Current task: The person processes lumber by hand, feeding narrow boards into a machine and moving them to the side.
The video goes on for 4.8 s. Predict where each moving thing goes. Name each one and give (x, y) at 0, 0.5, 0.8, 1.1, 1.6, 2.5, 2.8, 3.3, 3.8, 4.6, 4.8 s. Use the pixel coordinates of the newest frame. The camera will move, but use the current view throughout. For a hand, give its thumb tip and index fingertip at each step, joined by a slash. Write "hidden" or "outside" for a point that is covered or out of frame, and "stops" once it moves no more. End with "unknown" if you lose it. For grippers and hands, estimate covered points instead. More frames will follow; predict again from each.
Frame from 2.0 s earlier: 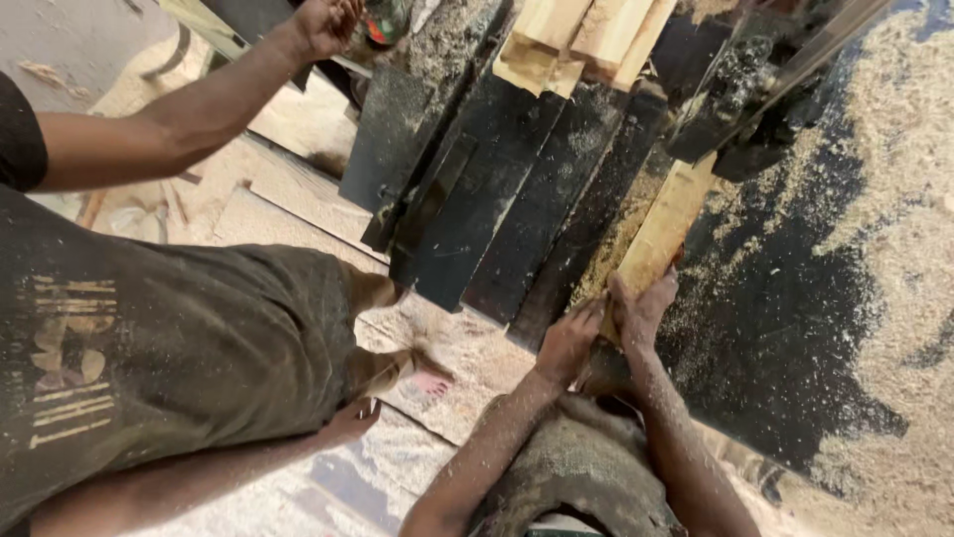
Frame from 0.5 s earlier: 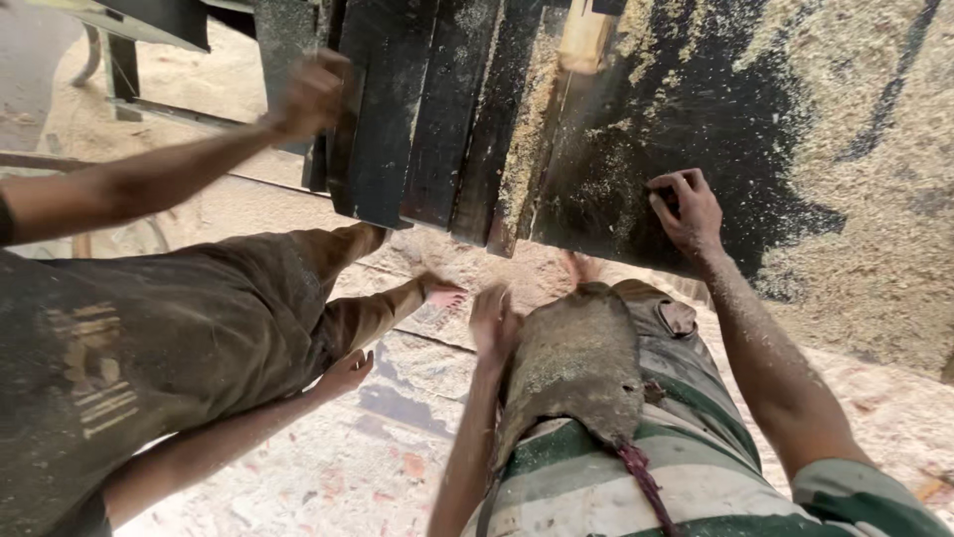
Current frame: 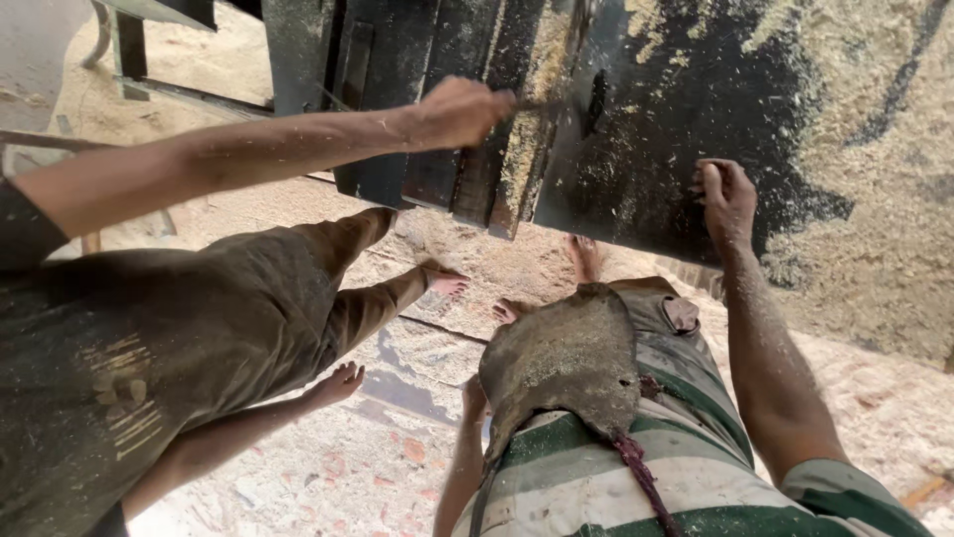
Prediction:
pale narrow wooden board: (598, 27) (598, 27) (598, 27) (677, 214) (663, 212) (629, 124) (619, 136) (590, 23) outside outside outside
left hand: (494, 333)/(488, 331) (493, 329)/(486, 329) (504, 329)/(497, 326) (560, 294)/(551, 279) (597, 312)/(585, 311) (589, 263)/(577, 272) (603, 240)/(581, 236) (578, 176)/(541, 134) (579, 123)/(540, 85) (581, 80)/(554, 35) (585, 52)/(559, 12)
right hand: (703, 169)/(696, 167) (739, 193)/(732, 190) (731, 166)/(740, 157) (633, 187)/(708, 151) (648, 227)/(651, 219) (597, 161)/(650, 131) (595, 114)/(648, 84) (551, 137)/(603, 110) (548, 90)/(590, 69) (580, 59)/(614, 38) (652, 119)/(672, 89)

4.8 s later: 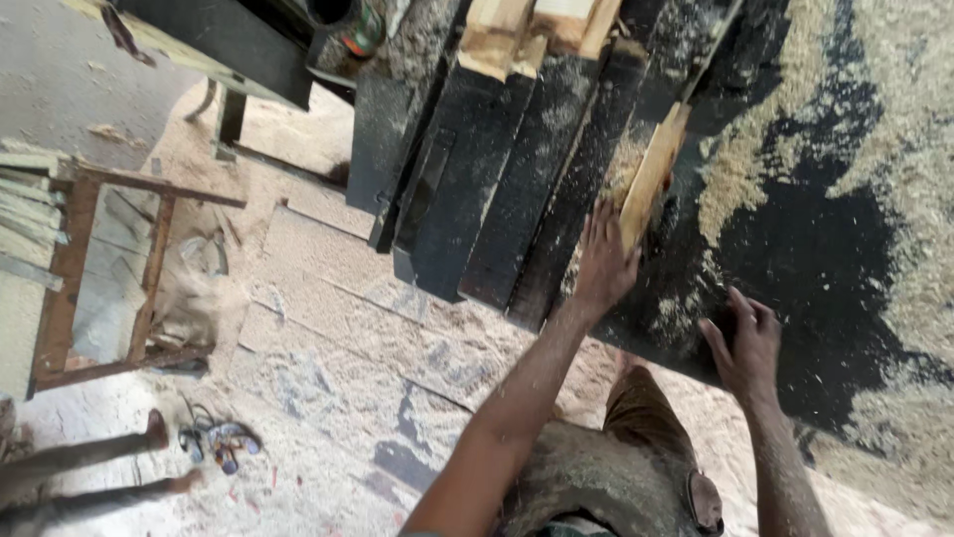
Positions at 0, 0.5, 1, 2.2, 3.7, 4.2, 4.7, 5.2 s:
pale narrow wooden board: (651, 176) (642, 193) hidden hidden hidden hidden hidden hidden
yellowish rough-edged board: hidden hidden hidden outside (724, 381) (703, 317) (710, 266) (735, 268)
left hand: (635, 246)/(612, 208) (623, 272)/(573, 218) (513, 493)/(485, 485) (570, 489)/(552, 464) (614, 463)/(608, 442) (619, 418)/(595, 394) (686, 333)/(656, 275) (660, 381)/(655, 323)
right hand: (702, 329)/(728, 298) (706, 357)/(727, 333) (679, 362)/(720, 321) outside (622, 388)/(689, 356) (620, 335)/(690, 308) (656, 246)/(728, 220) (681, 300)/(702, 275)

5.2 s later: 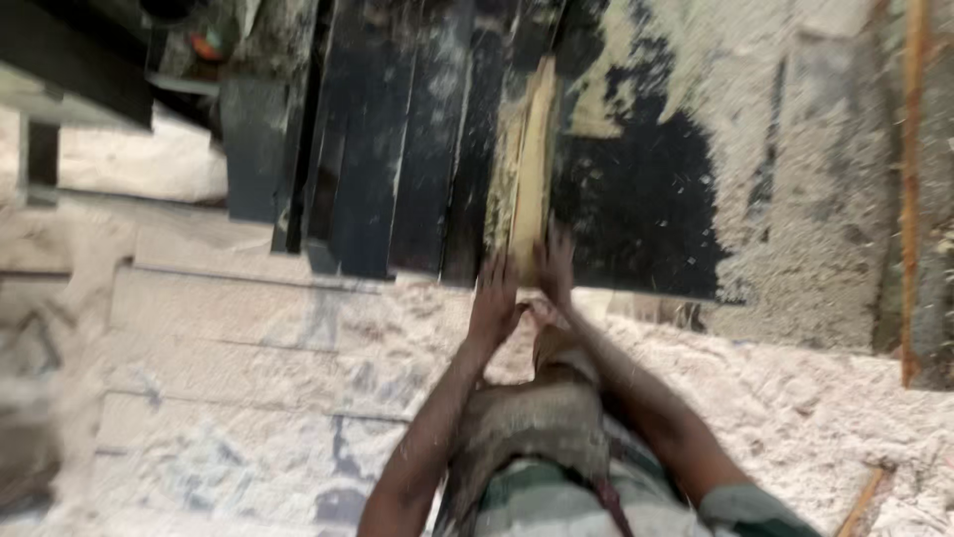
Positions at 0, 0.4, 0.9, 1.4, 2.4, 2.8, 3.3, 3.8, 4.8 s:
yellowish rough-edged board: (531, 172) (548, 128) (542, 152) (557, 171) (557, 171) (557, 171) (557, 171) (690, 186) (470, 238)
brown bark-covered slab: hidden hidden (693, 210) (640, 233) (504, 227) (503, 156) (496, 102) hidden hidden
left hand: (530, 305)/(512, 254) (516, 248)/(521, 210) (506, 200)/(505, 164) (567, 334)/(562, 324) (490, 320)/(495, 325) (486, 335)/(487, 337) (421, 380)/(419, 386) (489, 349)/(480, 346) (481, 392)/(478, 376)
right hand: (535, 230)/(547, 204) (553, 206)/(555, 194) (604, 210)/(644, 186) (590, 321)/(640, 292) (515, 302)/(531, 277) (524, 165)/(532, 151) (599, 129)/(641, 127) (658, 232)/(720, 212) (463, 287)/(499, 261)

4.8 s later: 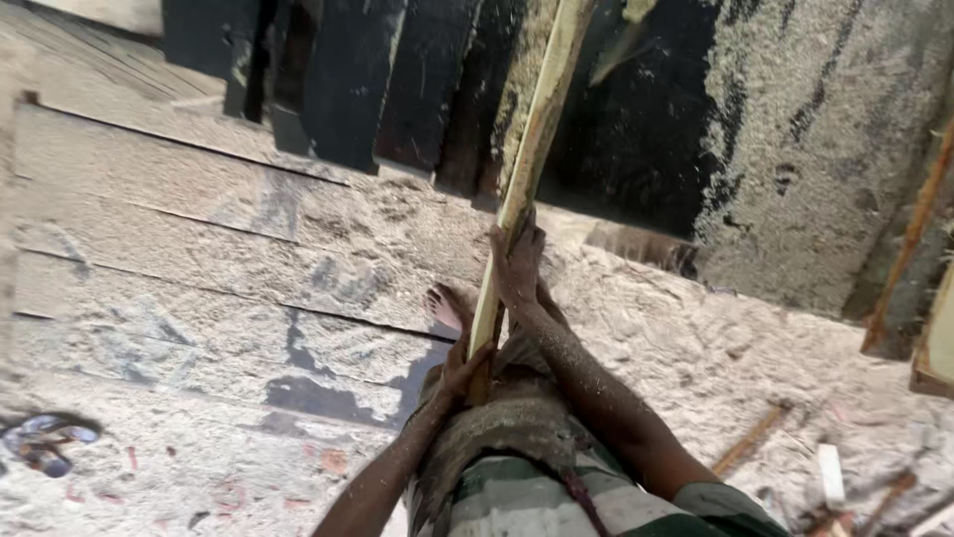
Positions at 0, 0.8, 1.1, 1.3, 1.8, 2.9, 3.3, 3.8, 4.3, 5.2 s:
yellowish rough-edged board: (526, 179) (539, 96) (532, 112) (522, 114) (532, 58) hidden hidden (624, 41) (607, 165) (516, 180)
left hand: (489, 348)/(484, 330) (519, 207)/(498, 149) (523, 266)/(491, 192) (470, 240)/(494, 210) (491, 181)/(505, 141) (422, 255)/(418, 241) (404, 370)/(395, 361) (401, 359)/(397, 357) (437, 315)/(426, 312) (483, 357)/(479, 357)
right hand: (489, 234)/(529, 211) (524, 84)/(559, 76) (511, 142)/(537, 115) (513, 203)/(526, 178) (528, 126)/(540, 108) (608, 177)/(612, 173) (628, 151)/(624, 151) (601, 210)/(606, 205) (537, 249)/(602, 229) (478, 246)/(510, 213)

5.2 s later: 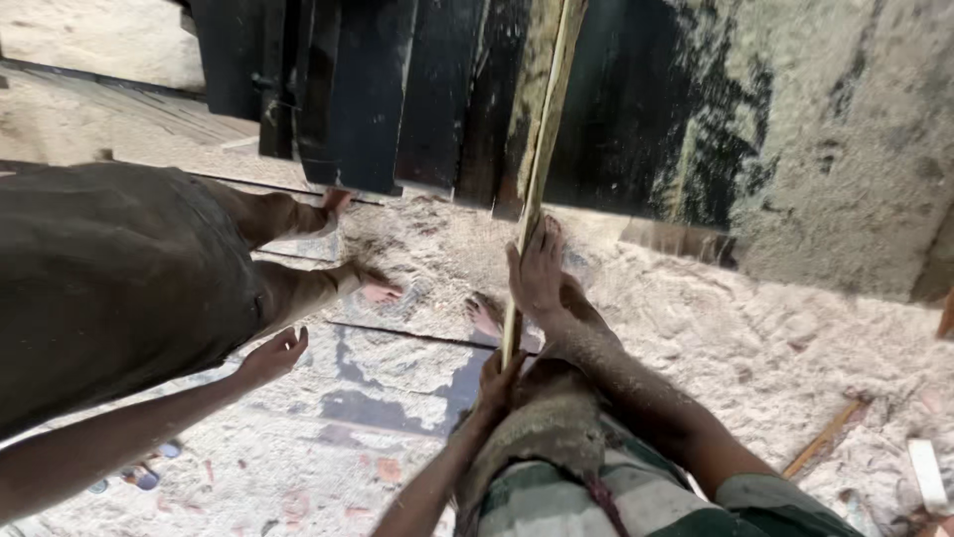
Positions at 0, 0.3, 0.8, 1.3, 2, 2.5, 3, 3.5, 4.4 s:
yellowish rough-edged board: (538, 172) (524, 142) (513, 153) (528, 123) (534, 65) (524, 34) (506, 14) hidden hidden
left hand: (522, 354)/(519, 355) (510, 319)/(511, 328) (501, 255)/(464, 246) (510, 268)/(484, 226) (525, 166)/(502, 114) (530, 95)/(505, 41) (546, 57)/outside (496, 112)/(452, 64) (526, 298)/(521, 276)
right hand: (506, 239)/(534, 204) (498, 203)/(531, 174) (492, 151)/(535, 136) (495, 208)/(526, 189) (575, 158)/(580, 144) (789, 117)/(745, 109) (669, 218)/(682, 193) (850, 273)/(929, 292) (638, 324)/(705, 333)

